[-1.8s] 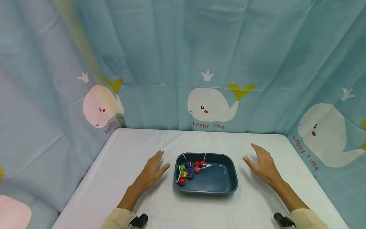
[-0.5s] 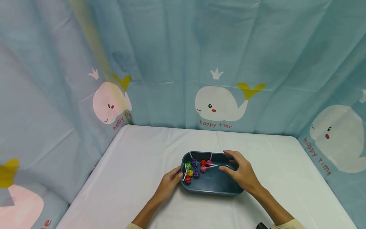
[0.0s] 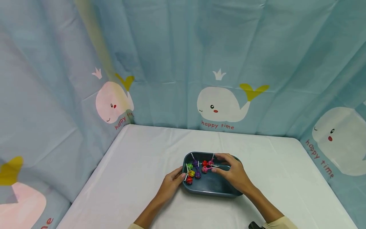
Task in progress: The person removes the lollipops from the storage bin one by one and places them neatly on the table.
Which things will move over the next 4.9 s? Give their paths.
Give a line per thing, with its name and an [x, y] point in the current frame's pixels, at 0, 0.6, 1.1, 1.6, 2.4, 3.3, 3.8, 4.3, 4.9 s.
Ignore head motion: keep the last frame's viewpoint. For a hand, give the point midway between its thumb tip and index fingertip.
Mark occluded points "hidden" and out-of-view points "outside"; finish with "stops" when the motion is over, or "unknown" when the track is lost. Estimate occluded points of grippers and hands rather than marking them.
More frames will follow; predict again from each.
pink lollipop: [205, 170] [205, 170] [206, 171] [206, 171] [207, 174] [217, 166] [229, 164] [243, 166] [256, 169]
right hand: [210, 164] [203, 167] [202, 169] [201, 171] [202, 175] [212, 167] [224, 165] [240, 166] [254, 169]

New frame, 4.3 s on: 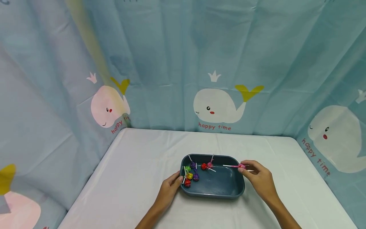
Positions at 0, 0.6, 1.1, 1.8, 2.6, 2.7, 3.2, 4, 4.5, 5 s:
pink lollipop: [241, 167] [253, 169] [261, 173] [265, 178] stops
right hand: [237, 167] [252, 170] [259, 174] [264, 179] [263, 179] [263, 180] [263, 176] [253, 168] [243, 167] [232, 167]

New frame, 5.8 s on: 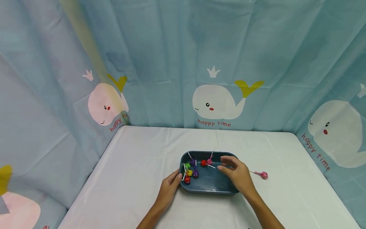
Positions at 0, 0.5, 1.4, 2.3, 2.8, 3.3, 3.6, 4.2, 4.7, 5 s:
red lollipop: [204, 163] [204, 163] [204, 163] [202, 167] [203, 171] [206, 170] [210, 168] [222, 164] [234, 164] [240, 166]
right hand: [216, 164] [209, 164] [201, 164] [198, 168] [199, 173] [200, 171] [204, 168] [218, 164] [230, 164] [236, 165]

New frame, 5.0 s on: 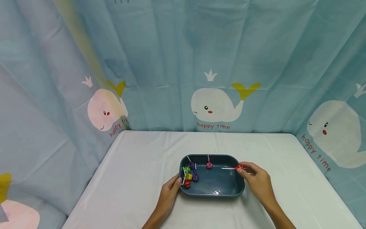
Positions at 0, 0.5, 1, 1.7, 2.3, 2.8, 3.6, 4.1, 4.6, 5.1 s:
red lollipop: [239, 168] [248, 170] [257, 173] [264, 179] [266, 182] stops
right hand: [236, 167] [245, 170] [255, 173] [262, 180] [265, 181] [266, 182] [265, 176] [255, 171] [243, 167] [232, 166]

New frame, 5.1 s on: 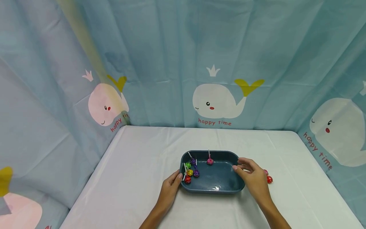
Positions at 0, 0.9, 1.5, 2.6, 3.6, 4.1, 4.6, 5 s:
pink lollipop: [210, 161] [210, 161] [210, 161] [209, 162] [208, 167] [211, 165] [215, 164] [220, 165]
right hand: [233, 163] [217, 160] [214, 160] [206, 163] [204, 168] [207, 167] [212, 165] [217, 165]

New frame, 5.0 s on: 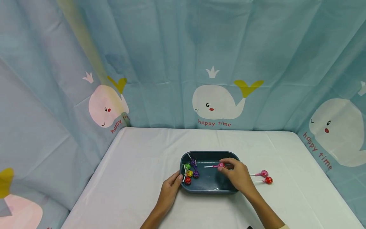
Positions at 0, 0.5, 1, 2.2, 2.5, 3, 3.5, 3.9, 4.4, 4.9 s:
pink lollipop: [220, 166] [230, 168] [238, 171] [258, 179] [262, 183] [268, 187] [270, 188] [270, 189] [267, 190] hidden
right hand: [217, 166] [226, 167] [234, 170] [255, 177] [260, 181] [267, 186] [270, 189] [270, 188] [269, 183] [259, 176]

